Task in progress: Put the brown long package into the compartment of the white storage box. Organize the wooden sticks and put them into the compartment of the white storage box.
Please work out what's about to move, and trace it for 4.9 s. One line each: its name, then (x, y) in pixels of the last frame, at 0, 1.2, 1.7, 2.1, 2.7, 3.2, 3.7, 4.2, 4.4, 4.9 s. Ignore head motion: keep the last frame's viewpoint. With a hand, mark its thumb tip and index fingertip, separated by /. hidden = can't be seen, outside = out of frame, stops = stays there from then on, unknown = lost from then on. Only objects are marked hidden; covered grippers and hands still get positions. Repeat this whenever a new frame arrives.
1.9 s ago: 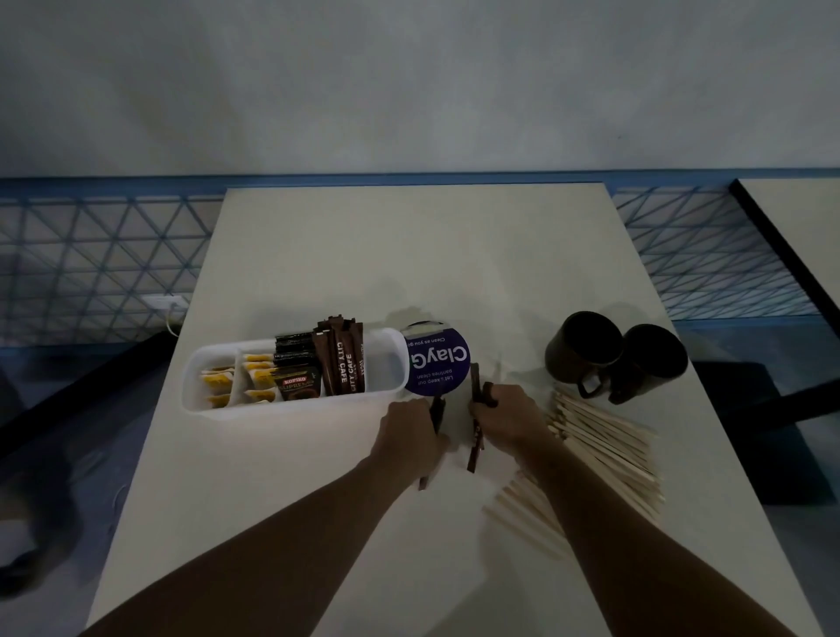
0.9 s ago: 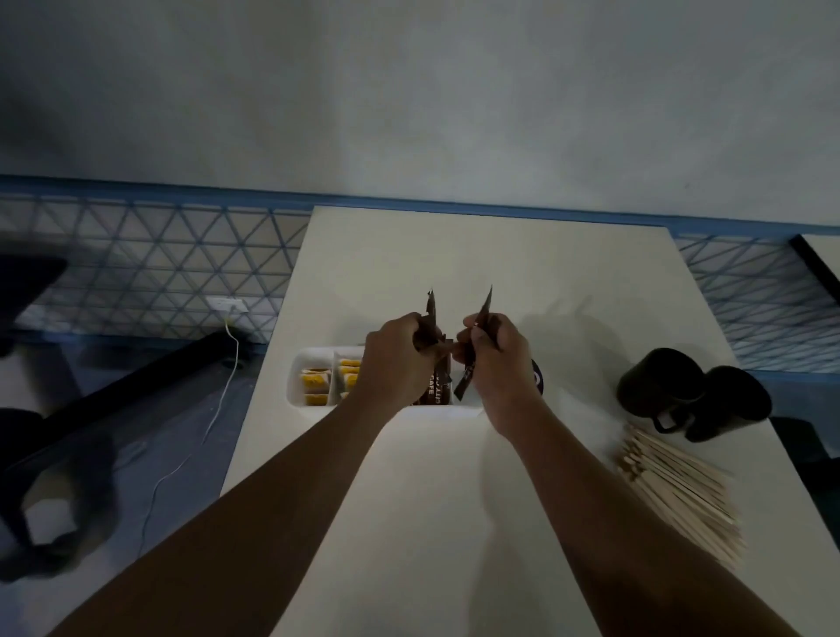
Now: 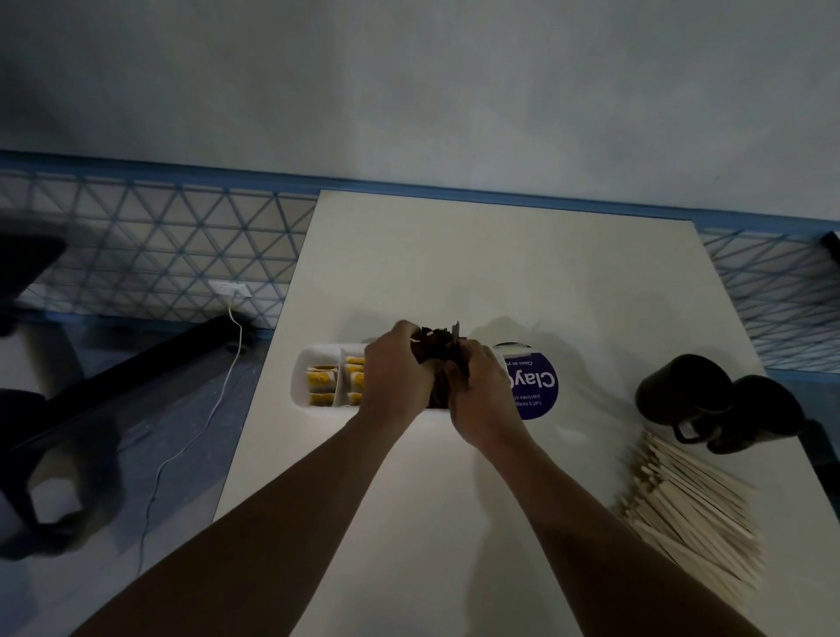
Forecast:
pile of wooden stir sticks: (692, 515) (692, 515) (692, 515) (692, 515) (678, 536) (668, 541) (640, 548) (626, 540) (620, 537) (608, 530)
left hand: (438, 354)/(425, 331) (441, 335)/(446, 310) (496, 415)/(499, 409) (592, 496)/(584, 486) (696, 546)/(672, 548) (695, 512)/(669, 506) (674, 501)/(649, 496) (666, 516)/(617, 477) (662, 531)/(602, 473) (623, 517)/(598, 489)
right hand: (452, 365)/(446, 351) (481, 377)/(484, 357) (528, 436)/(527, 427) (650, 497)/(641, 492) (716, 510)/(707, 510) (697, 517)/(701, 523) (679, 527)/(689, 527) (701, 492)/(710, 471) (698, 492)/(715, 455) (682, 507)/(679, 524)

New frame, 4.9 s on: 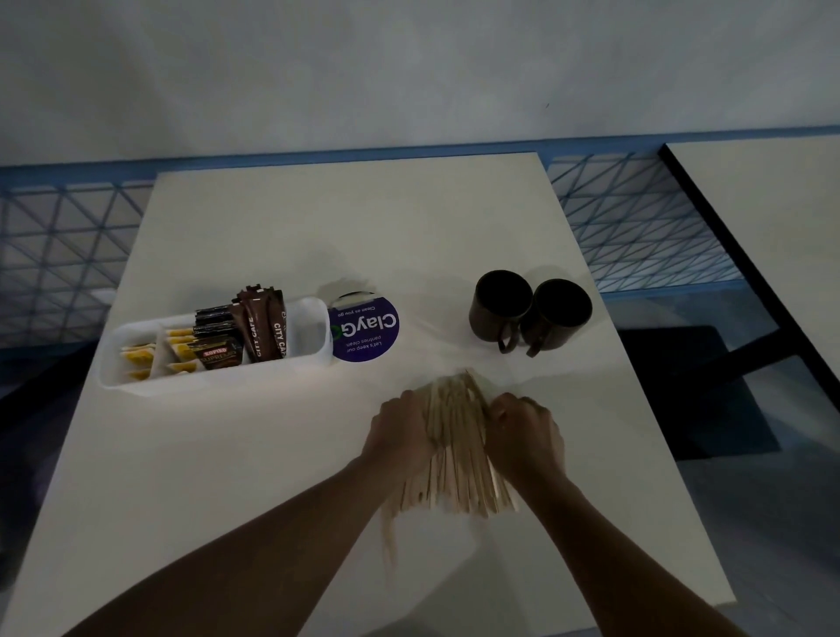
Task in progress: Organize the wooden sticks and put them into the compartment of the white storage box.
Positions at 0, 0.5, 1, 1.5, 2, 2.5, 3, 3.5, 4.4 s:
pile of wooden stir sticks: (457, 447) (444, 447) (439, 449) (430, 458) (430, 458) (430, 458) (430, 458) (430, 458) (450, 446)
bunch of wooden stir sticks: hidden hidden hidden (389, 376) (299, 288) (270, 282) (289, 306) stops
bunch of wooden stir sticks: hidden hidden hidden (443, 374) (351, 294) (311, 281) (306, 308) stops
left hand: (442, 428)/(424, 409) (421, 411)/(422, 418) (406, 414)/(408, 427) (398, 384)/(401, 372) (305, 286)/(310, 276) (275, 281)/(283, 275) (279, 292)/(287, 293) (324, 336)/(317, 326) (437, 431)/(401, 402)
right hand: (497, 408)/(497, 425) (444, 416)/(469, 431) (466, 415)/(462, 436) (434, 358)/(430, 364) (345, 284)/(330, 275) (303, 279)/(288, 265) (310, 298)/(286, 295) (347, 296)/(344, 283) (459, 414)/(472, 431)

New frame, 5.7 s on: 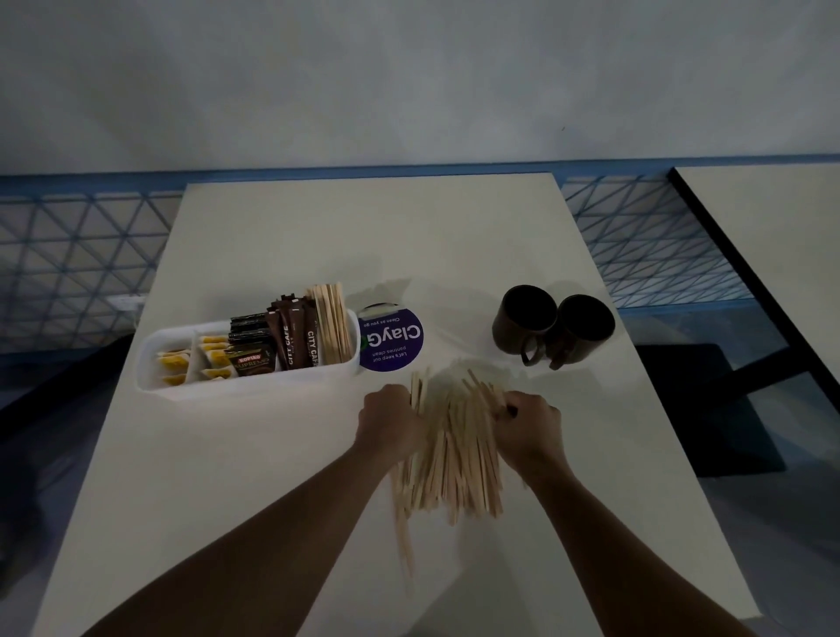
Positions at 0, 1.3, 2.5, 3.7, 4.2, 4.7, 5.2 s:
pile of wooden stir sticks: (457, 454) (457, 454) (457, 454) (470, 461) (470, 462) (469, 464) (443, 474)
bunch of wooden stir sticks: (415, 420) (337, 307) (341, 321) (341, 321) hidden hidden hidden
bunch of wooden stir sticks: (496, 410) (364, 288) (353, 318) (353, 318) hidden hidden hidden
bunch of wooden stir sticks: hidden hidden hidden hidden hidden (443, 456) (424, 421)
bunch of wooden stir sticks: hidden hidden hidden hidden hidden (499, 456) (512, 427)
left hand: (413, 420)/(413, 420) (333, 297)/(338, 291) (338, 327)/(339, 321) (457, 438)/(451, 427) (450, 435)/(451, 442) (443, 444)/(442, 448) (433, 431)/(431, 428)
right hand: (504, 414)/(499, 433) (351, 281)/(343, 267) (389, 330)/(375, 331) (481, 445)/(499, 451) (491, 440)/(494, 462) (501, 435)/(499, 460) (520, 436)/(511, 444)

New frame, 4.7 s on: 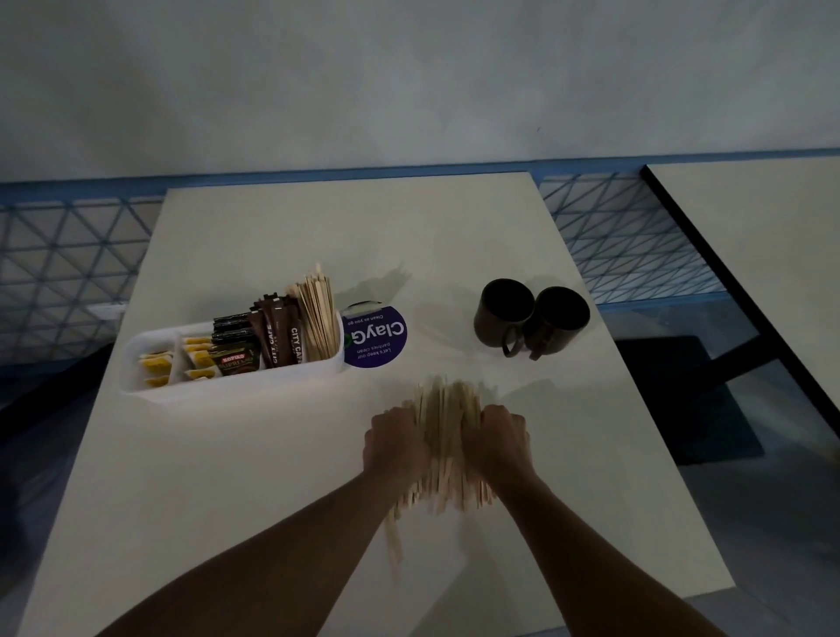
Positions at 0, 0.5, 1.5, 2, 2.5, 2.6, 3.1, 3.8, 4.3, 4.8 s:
pile of wooden stir sticks: (445, 447) (421, 458) (421, 458) (421, 458) (421, 458) (421, 458) (421, 458) (444, 449) (439, 447) (438, 446)
bunch of wooden stir sticks: (420, 440) (399, 407) (298, 278) (303, 299) (308, 310) (307, 308) (312, 318) hidden hidden hidden
bunch of wooden stir sticks: (472, 436) (484, 408) (340, 274) (328, 293) (320, 308) (320, 307) (328, 315) hidden hidden hidden
left hand: (418, 428)/(418, 432) (407, 415)/(405, 412) (301, 280)/(300, 275) (307, 299)/(307, 299) (302, 320)/(309, 312) (299, 320)/(303, 310) (358, 386)/(342, 377) (425, 438)/(398, 422) (422, 414)/(422, 413) (427, 435)/(408, 430)
right hand: (473, 416)/(472, 439) (492, 415)/(483, 424) (332, 272)/(323, 259) (318, 294)/(308, 283) (332, 301)/(321, 307) (335, 301)/(322, 298) (387, 334)/(386, 327) (468, 413)/(489, 407) (443, 434)/(469, 434) (438, 425)/(470, 420)

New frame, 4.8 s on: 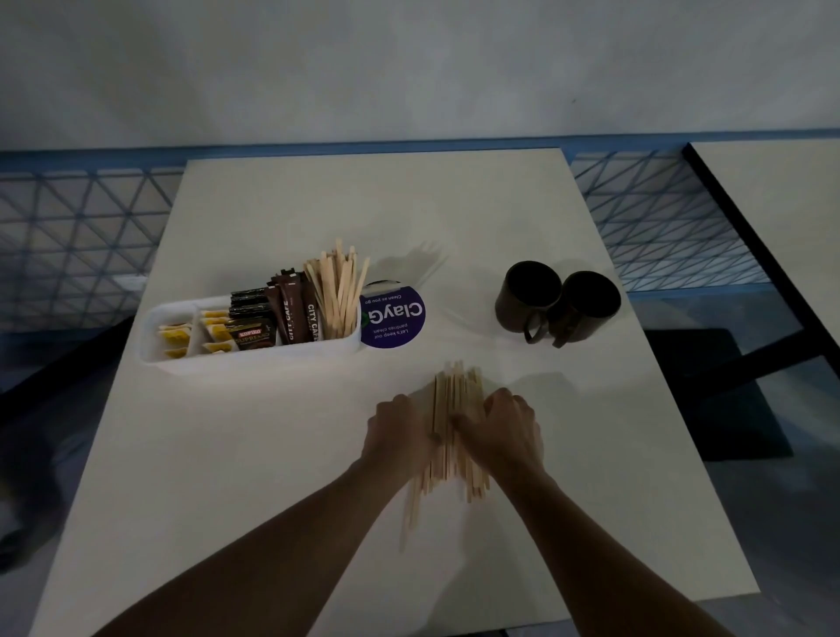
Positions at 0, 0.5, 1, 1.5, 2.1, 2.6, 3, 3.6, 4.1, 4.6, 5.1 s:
bunch of wooden stir sticks: hidden hidden hidden (429, 418) (418, 387) (401, 354) (357, 286) (286, 216) (306, 253) (323, 289) (322, 294)
bunch of wooden stir sticks: hidden hidden hidden (484, 424) (491, 395) (467, 356) (392, 319) (345, 257) (340, 240) (348, 271) (333, 284)
left hand: (442, 420)/(423, 414) (427, 407)/(424, 405) (447, 403)/(432, 394) (430, 392)/(430, 392) (417, 388)/(415, 393) (412, 359)/(408, 352) (350, 286)/(362, 282) (279, 213)/(289, 213) (299, 248)/(309, 249) (316, 282)/(321, 276) (309, 278)/(312, 267)
right hand: (454, 410)/(487, 407) (473, 413)/(481, 427) (484, 414)/(480, 432) (488, 411)/(483, 428) (499, 405)/(490, 414) (462, 363)/(448, 358) (390, 326)/(379, 336) (353, 282)/(328, 280) (338, 236)/(320, 234) (336, 280)/(325, 271) (347, 271)/(336, 252)

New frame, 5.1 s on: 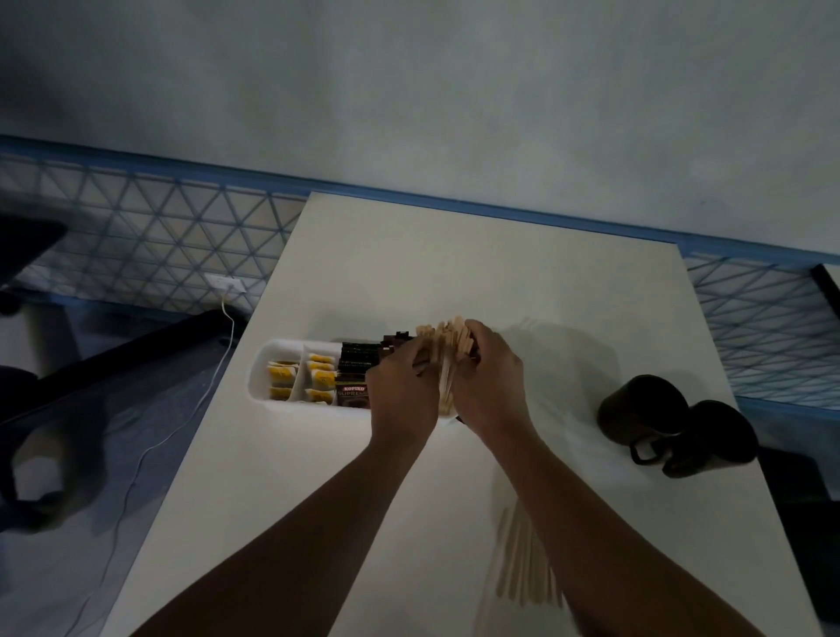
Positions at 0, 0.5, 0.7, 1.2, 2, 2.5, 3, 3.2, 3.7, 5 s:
pile of wooden stir sticks: (525, 558) (525, 558) (525, 558) (525, 558) (525, 558) (525, 558) (547, 541) (547, 539) (550, 541) (551, 513)
left hand: (434, 355)/(438, 343) (431, 327)/(409, 298) (430, 348)/(427, 330) (431, 341)/(439, 334) (457, 337)/(457, 301) (530, 447)/(522, 434) (520, 524)/(507, 515) (540, 520)/(520, 508) (533, 517)/(522, 507) (513, 512)/(502, 497)
right hand: (470, 354)/(461, 330) (455, 362)/(496, 333) (442, 370)/(464, 341) (453, 372)/(445, 345) (476, 385)/(492, 344) (553, 456)/(558, 433) (579, 530)/(591, 550) (559, 533)/(576, 555) (573, 551)/(579, 569) (564, 537)/(577, 529)

